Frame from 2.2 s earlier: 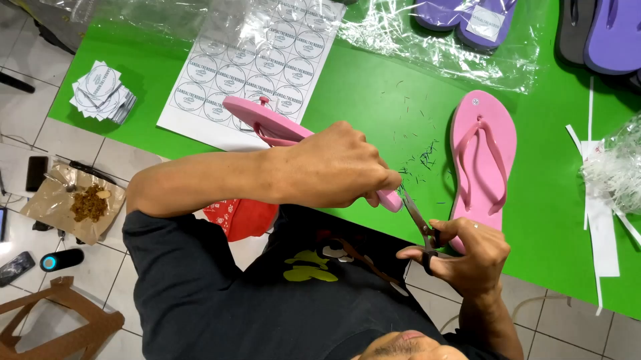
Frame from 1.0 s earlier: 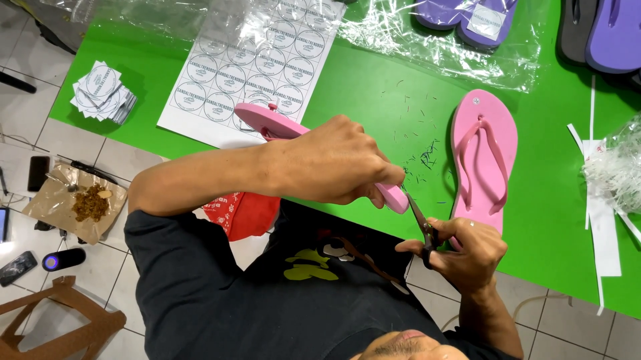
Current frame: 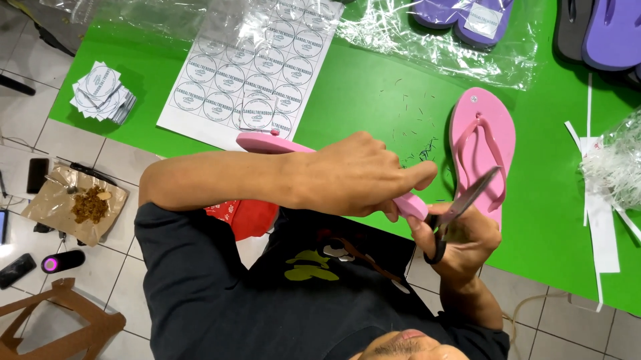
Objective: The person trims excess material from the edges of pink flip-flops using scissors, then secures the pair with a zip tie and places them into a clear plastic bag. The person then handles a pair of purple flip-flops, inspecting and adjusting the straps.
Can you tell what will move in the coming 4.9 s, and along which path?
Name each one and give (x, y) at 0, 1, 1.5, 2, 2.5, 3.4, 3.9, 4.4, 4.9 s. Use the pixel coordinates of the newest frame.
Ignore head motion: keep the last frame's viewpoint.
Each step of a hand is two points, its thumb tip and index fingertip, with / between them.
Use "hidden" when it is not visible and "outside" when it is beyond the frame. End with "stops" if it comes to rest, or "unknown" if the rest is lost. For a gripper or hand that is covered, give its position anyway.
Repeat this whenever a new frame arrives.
pink flip-flop: (320, 164) (347, 122) (338, 109) (333, 110) (335, 109) (332, 109) (320, 107) (317, 103) (316, 108)
black-handled scissors: (453, 212) (453, 208) (413, 221) (408, 216) (410, 216) (411, 217) (411, 216) (413, 216) (413, 210)
left hand: (385, 190)/(409, 181) (397, 192)/(413, 141) (374, 162)/(384, 150) (376, 162)/(386, 148) (378, 161)/(386, 148) (374, 159)/(382, 146) (375, 167)/(379, 149) stops
right hand: (414, 215)/(425, 209) (395, 210)/(418, 208) (385, 230)/(417, 214) (381, 218)/(414, 217) (381, 225)/(417, 214) (383, 222)/(419, 213) (384, 225)/(418, 219) (384, 226)/(421, 221) (384, 223)/(423, 214)

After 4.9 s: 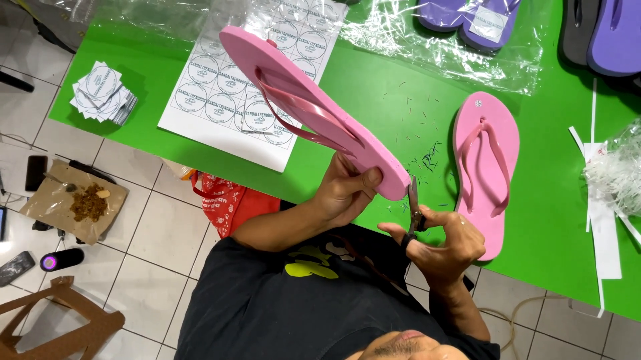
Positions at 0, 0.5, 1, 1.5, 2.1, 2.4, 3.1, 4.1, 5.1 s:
pink flip-flop: (319, 110) (321, 111) (315, 105) (307, 99) (310, 100) (326, 98) (320, 121) (374, 149) (387, 141)
pink flip-flop with size sticker: (485, 175) (485, 175) (485, 175) (485, 175) (485, 175) (485, 175) (485, 175) (485, 175) (408, 144)
black-handled scissors: (415, 214) (414, 216) (416, 218) (419, 220) (421, 222) (434, 226) (415, 233) (503, 175) (481, 212)
left hand: (378, 173)/(381, 154) (378, 173)/(382, 154) (379, 175)/(379, 154) (378, 177)/(376, 156) (380, 178)/(378, 159) (380, 187)/(378, 168) (377, 206)/(378, 189) (344, 174)/(341, 112) (402, 193)/(402, 150)
right hand: (386, 226)/(425, 218) (386, 229)/(423, 218) (388, 230)/(426, 221) (389, 235)/(428, 223) (394, 237)/(429, 227) (404, 238)/(440, 225) (390, 254)/(430, 247) (488, 186)/(504, 174) (436, 228)/(467, 201)

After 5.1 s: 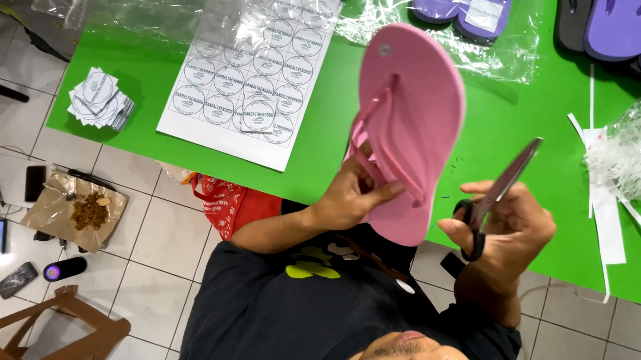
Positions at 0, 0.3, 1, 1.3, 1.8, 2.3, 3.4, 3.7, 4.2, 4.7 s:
pink flip-flop with size sticker: (409, 138) (379, 127) (330, 122) (316, 116) (318, 115) (320, 117) (311, 117) stops
black-handled scissors: (486, 203) (456, 212) (431, 229) (426, 230) (425, 232) (421, 229) (426, 228) stops
left hand: (405, 187)/(403, 144) (382, 172)/(384, 165) (376, 187)/(379, 158) (377, 177)/(373, 155) (366, 171)/(370, 147) (364, 166)/(370, 146) (369, 176)/(369, 153) (370, 178)/(370, 156) (368, 177)/(366, 158) (364, 173)/(363, 148)
right hand: (440, 221)/(470, 192) (421, 232)/(443, 210) (399, 240)/(427, 219) (401, 246)/(436, 227) (400, 239)/(437, 228) (397, 230)/(430, 225) (402, 236)/(437, 227) (398, 252)/(434, 226) (397, 241)/(437, 220) (400, 237)/(432, 221)

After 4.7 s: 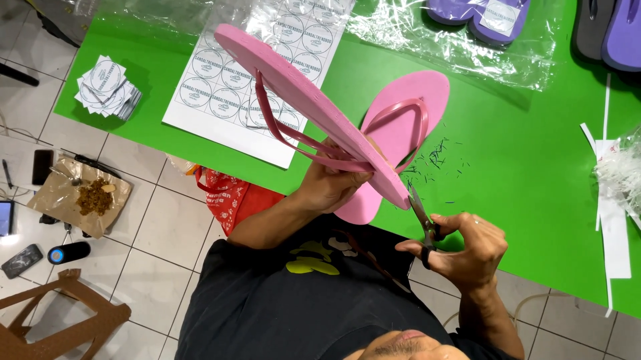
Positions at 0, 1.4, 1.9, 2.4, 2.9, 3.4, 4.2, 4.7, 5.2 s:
pink flip-flop with size sticker: (320, 114) (375, 153) (413, 195) (420, 191) (393, 224) (385, 201) (383, 181) (397, 177) (391, 178)
black-handled scissors: (428, 226) (419, 238) (489, 198) (493, 198) (542, 197) (512, 209) (448, 234) (470, 227) (479, 227)
left hand: (368, 173)/(369, 147) (367, 162)/(384, 141) (396, 202)/(423, 164) (405, 195)/(431, 152) (373, 222)/(411, 179) (380, 188)/(425, 204) (403, 175)/(389, 178) (413, 164)/(404, 169) (381, 186)/(357, 115)
right hand: (402, 238)/(435, 224) (389, 249)/(405, 236) (446, 222)/(463, 196) (446, 235)/(470, 192) (490, 248)/(481, 204) (472, 262)/(462, 222) (414, 258)/(435, 230) (436, 234)/(454, 212) (442, 237)/(455, 216)

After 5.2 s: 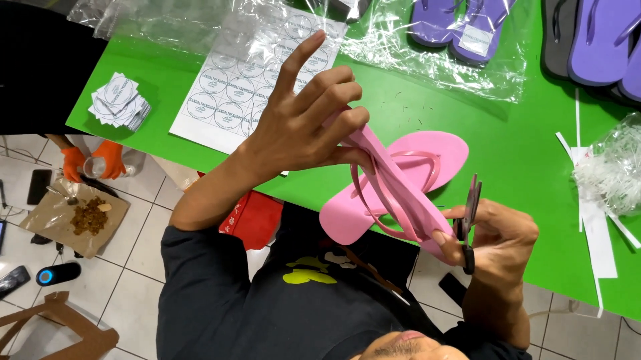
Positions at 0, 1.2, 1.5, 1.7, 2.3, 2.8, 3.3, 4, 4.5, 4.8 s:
pink flip-flop with size sticker: (387, 175) (396, 152) (385, 150) (380, 148) (350, 155) (333, 158) (358, 166) (360, 177) stops
black-handled scissors: (469, 222) (476, 225) (477, 228) (472, 224) (442, 217) (421, 234) (429, 233) (417, 240) stops
left hand: (378, 175)/(356, 115) (377, 164)/(388, 121) (369, 223)/(375, 118) (379, 207)/(392, 160) (372, 187)/(376, 160) (357, 176)/(359, 162) (368, 198)/(378, 172) (368, 195)/(375, 178) (375, 187)/(366, 168) (374, 189)/(364, 167)
right hand: (436, 232)/(447, 213) (432, 220)/(449, 210) (422, 227)/(445, 212) (419, 224)/(439, 209) (401, 253)/(420, 211) (400, 254)/(433, 229) (410, 243)/(439, 231) (394, 260)/(432, 243) (400, 244)/(431, 245) (397, 255)/(430, 238)

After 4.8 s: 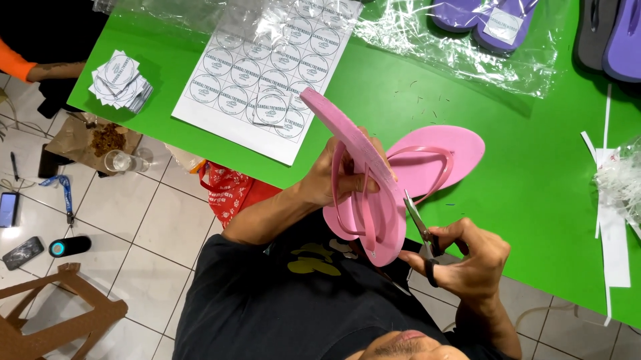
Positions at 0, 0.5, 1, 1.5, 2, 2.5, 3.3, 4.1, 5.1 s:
pink flip-flop: (413, 175) (413, 175) (413, 175) (413, 175) (413, 175) (413, 175) (413, 175) (413, 175) (394, 148)
pink flip-flop with size sticker: (371, 175) (369, 174) (370, 173) (375, 174) (379, 171) (382, 161) (427, 140) (606, 168) (467, 182)
black-handled scissors: (426, 237) (422, 232) (420, 231) (420, 228) (421, 226) (448, 219) (547, 184) (541, 153) (541, 153)
left hand: (380, 187)/(371, 163) (378, 188)/(379, 166) (378, 186)/(381, 168) (381, 191)/(382, 180) (383, 189)/(385, 171) (381, 176)/(370, 165) (402, 136)/(418, 111) (430, 145)/(422, 99) (407, 119)/(419, 87)
right hand: (400, 254)/(436, 239) (399, 252)/(431, 234) (399, 251)/(432, 233) (398, 255)/(432, 229) (400, 251)/(435, 235) (423, 234)/(455, 212) (546, 208)/(563, 187) (584, 206)/(630, 206) (468, 187)/(499, 136)

